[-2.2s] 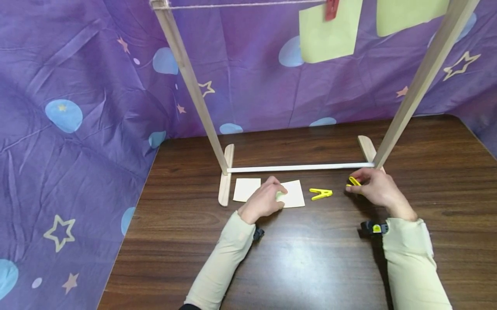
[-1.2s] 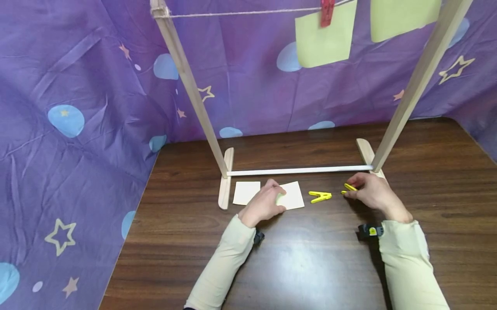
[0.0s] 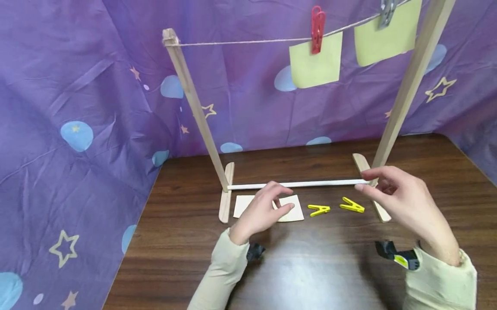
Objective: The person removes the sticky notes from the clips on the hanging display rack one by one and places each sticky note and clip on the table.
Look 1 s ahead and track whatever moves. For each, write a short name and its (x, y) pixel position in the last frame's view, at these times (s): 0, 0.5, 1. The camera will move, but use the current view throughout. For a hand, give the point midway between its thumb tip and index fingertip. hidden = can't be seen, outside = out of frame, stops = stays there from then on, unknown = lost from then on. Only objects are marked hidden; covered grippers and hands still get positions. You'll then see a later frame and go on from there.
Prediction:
left hand: (298, 198) (281, 182) (290, 144)
right hand: (363, 181) (378, 137) (349, 46)

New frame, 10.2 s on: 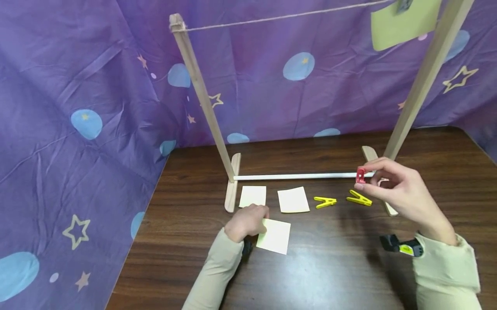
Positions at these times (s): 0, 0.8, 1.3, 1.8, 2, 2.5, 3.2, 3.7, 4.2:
red clothespin: (361, 176) (350, 192) (345, 206) (350, 212) (350, 213) (348, 221) (354, 224) stops
yellow sticky note: (273, 236) (268, 232) stops
left hand: (270, 223) (263, 221) (259, 219) (260, 217) (261, 217) (261, 217) (260, 217) (275, 207) unknown
right hand: (363, 179) (352, 196) (346, 208) (352, 218) (352, 220) (352, 222) (363, 193) (404, 133) unknown

